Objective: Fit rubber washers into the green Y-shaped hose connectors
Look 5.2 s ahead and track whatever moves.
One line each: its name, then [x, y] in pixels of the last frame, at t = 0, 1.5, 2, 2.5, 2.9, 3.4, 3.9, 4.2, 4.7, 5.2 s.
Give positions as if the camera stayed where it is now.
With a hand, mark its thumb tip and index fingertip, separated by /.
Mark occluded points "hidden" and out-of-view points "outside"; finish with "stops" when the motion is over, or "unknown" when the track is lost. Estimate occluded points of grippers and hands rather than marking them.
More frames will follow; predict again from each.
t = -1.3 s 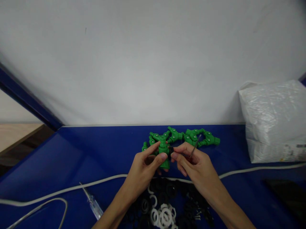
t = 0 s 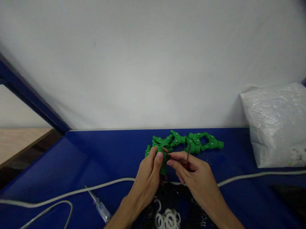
green Y-shaped hose connector: [162, 159] [158, 162] [150, 161] [146, 169] [149, 172] [149, 171] [150, 170] [150, 170] [149, 167] [149, 167]
red and blue handled screwdriver: [186, 163] [184, 169] [189, 163] [194, 181] [189, 186] [189, 186] [189, 184] [187, 178] [177, 167] [173, 162]
small black valve knob: [168, 156] hidden [152, 150] [149, 158] [153, 162] [154, 161] [154, 159] [153, 159] [152, 156] [152, 156]
left hand: [161, 152]/[167, 151] [166, 158]/[166, 155] [151, 144]/[156, 146] [148, 152]/[159, 153] [151, 154]/[163, 155] [151, 154]/[163, 156] [152, 153]/[163, 154] [152, 152]/[162, 153] [150, 150]/[156, 156] [150, 151]/[151, 157]
right hand: [168, 160]/[167, 159] [164, 162]/[163, 168] [182, 155]/[173, 148] [195, 179]/[176, 170] [188, 186]/[167, 185] [185, 185]/[166, 185] [188, 181]/[166, 183] [200, 183]/[172, 184] [197, 199]/[157, 178] [193, 186]/[163, 161]

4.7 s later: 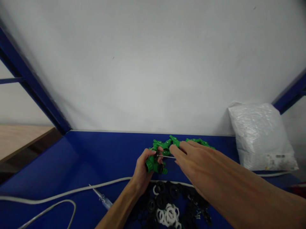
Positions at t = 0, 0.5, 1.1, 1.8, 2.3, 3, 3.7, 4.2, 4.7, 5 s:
red and blue handled screwdriver: [182, 158] [178, 156] [179, 154] [176, 157] hidden hidden [178, 159] [182, 164] [186, 164] [184, 162]
right hand: [196, 180]/[167, 166] [193, 173]/[170, 155] [185, 162]/[175, 157] [186, 161]/[171, 156] [184, 165]/[167, 164] [173, 168]/[167, 168] [180, 160]/[173, 163] [179, 166]/[176, 168] [184, 162]/[186, 169] [185, 166]/[183, 167]

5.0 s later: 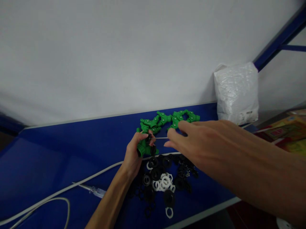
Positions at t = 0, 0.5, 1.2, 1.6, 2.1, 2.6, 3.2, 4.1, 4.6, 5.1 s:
green Y-shaped hose connector: [145, 146] [142, 147] [144, 147] [141, 146] [140, 147] [140, 148] [139, 147] [136, 146] [139, 147] [140, 147]
red and blue handled screwdriver: [175, 138] [167, 143] [178, 143] [166, 145] [161, 141] [165, 138] [166, 143] [163, 141] [166, 140] [169, 140]
small black valve knob: [149, 138] [146, 138] [149, 139] [144, 137] [143, 138] [144, 139] [143, 138] [140, 137] [143, 138] [144, 138]
left hand: [148, 134]/[151, 137] [146, 134]/[149, 137] [148, 135]/[151, 138] [143, 133]/[147, 136] [142, 133]/[141, 140] [143, 134]/[145, 141] [142, 134]/[142, 141] [139, 132]/[142, 138] [141, 134]/[145, 139] [142, 134]/[145, 139]
right hand: [177, 142]/[174, 144] [170, 154]/[169, 149] [171, 143]/[167, 146] [170, 151]/[161, 148] [160, 148]/[161, 152] [161, 138]/[160, 146] [168, 143]/[157, 143] [165, 144]/[167, 147] unknown

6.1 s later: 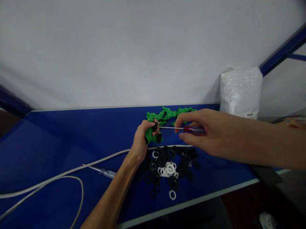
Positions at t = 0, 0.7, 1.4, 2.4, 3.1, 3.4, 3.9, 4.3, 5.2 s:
green Y-shaped hose connector: [151, 134] [151, 135] [152, 135] [151, 130] [149, 130] [152, 129] [159, 128] [166, 125] [180, 129]
red and blue handled screwdriver: [185, 129] [181, 131] [182, 133] [181, 140] [214, 154] [216, 155] [218, 156] stops
small black valve knob: [155, 127] [156, 128] [158, 129] [156, 130] [150, 120] [150, 122] [155, 120] [164, 120] [183, 121]
left hand: [154, 123]/[157, 126] [155, 123]/[157, 129] [157, 124]/[159, 129] [156, 126]/[159, 127] [149, 113]/[160, 114] [149, 114]/[160, 112] [153, 114]/[155, 111] [163, 121]/[161, 115] [146, 168]/[148, 167]
right hand: [181, 131]/[179, 136] [186, 136]/[176, 137] [187, 137]/[166, 131] [172, 136]/[165, 141] [216, 160]/[208, 151] [221, 162]/[208, 154] [202, 141]/[192, 135] [174, 121]/[167, 121] [178, 124]/[173, 127]

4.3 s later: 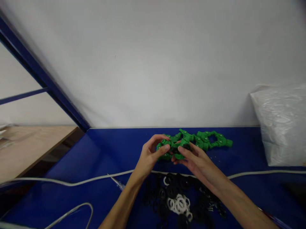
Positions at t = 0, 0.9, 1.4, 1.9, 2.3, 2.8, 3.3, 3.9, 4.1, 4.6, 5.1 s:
green Y-shaped hose connector: [172, 150] [188, 156] [186, 150] [188, 148] [187, 150] [185, 149] [183, 149] [183, 149] [183, 150] [181, 152] [183, 153]
small black valve knob: [171, 145] [191, 148] hidden hidden hidden hidden hidden hidden hidden hidden hidden
small black rubber washer: hidden hidden hidden [170, 142] [172, 143] [177, 145] [178, 149] [178, 150] [178, 151] [177, 154] [181, 157]
left hand: [170, 145]/[169, 139] [154, 192]/[157, 192] [167, 140]/[165, 143] [170, 141]/[169, 144] [173, 143]/[171, 139] [177, 145]/[178, 143] [178, 151]/[180, 146] [180, 153]/[180, 149] [179, 152]/[180, 150] [178, 151]/[178, 156] [181, 150]/[183, 155]
right hand: [179, 147]/[175, 146] [184, 150]/[182, 153] [187, 148]/[185, 142] [186, 143]/[186, 141] [186, 142]/[185, 141] [183, 145]/[184, 134] [178, 150]/[174, 148] [178, 152]/[174, 149] [178, 152]/[173, 150] [177, 157]/[172, 157] [180, 153]/[175, 155]

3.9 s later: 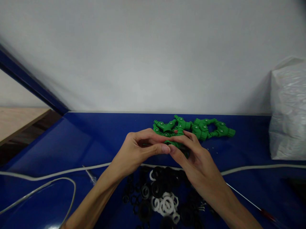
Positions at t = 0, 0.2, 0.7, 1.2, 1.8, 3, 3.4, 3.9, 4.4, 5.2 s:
green Y-shaped hose connector: [175, 142] [175, 143] [172, 146] [175, 147] [181, 148] [172, 167] [176, 168] [175, 172] [176, 170] [183, 181]
small black rubber washer: [169, 144] [168, 145] [166, 149] [171, 152] [181, 137] [160, 187] [166, 187] [167, 193] [168, 188] [176, 204]
small black rubber washer: hidden hidden hidden hidden hidden [166, 143] [173, 141] [170, 144] [172, 143] [170, 156]
left hand: [170, 148]/[171, 142] [169, 146]/[172, 143] [168, 145]/[167, 151] [173, 145]/[175, 151] [130, 180]/[132, 176] [166, 139]/[163, 140] [173, 139]/[168, 140] [150, 124]/[146, 136] [172, 145]/[172, 143] [170, 151]/[166, 149]
right hand: [168, 146]/[163, 141] [168, 147]/[162, 142] [165, 153]/[160, 151] [170, 147]/[164, 149] [186, 132]/[180, 131] [172, 145]/[168, 157] [170, 145]/[166, 156] [171, 142]/[166, 156] [169, 146]/[167, 159] [171, 159]/[165, 169]

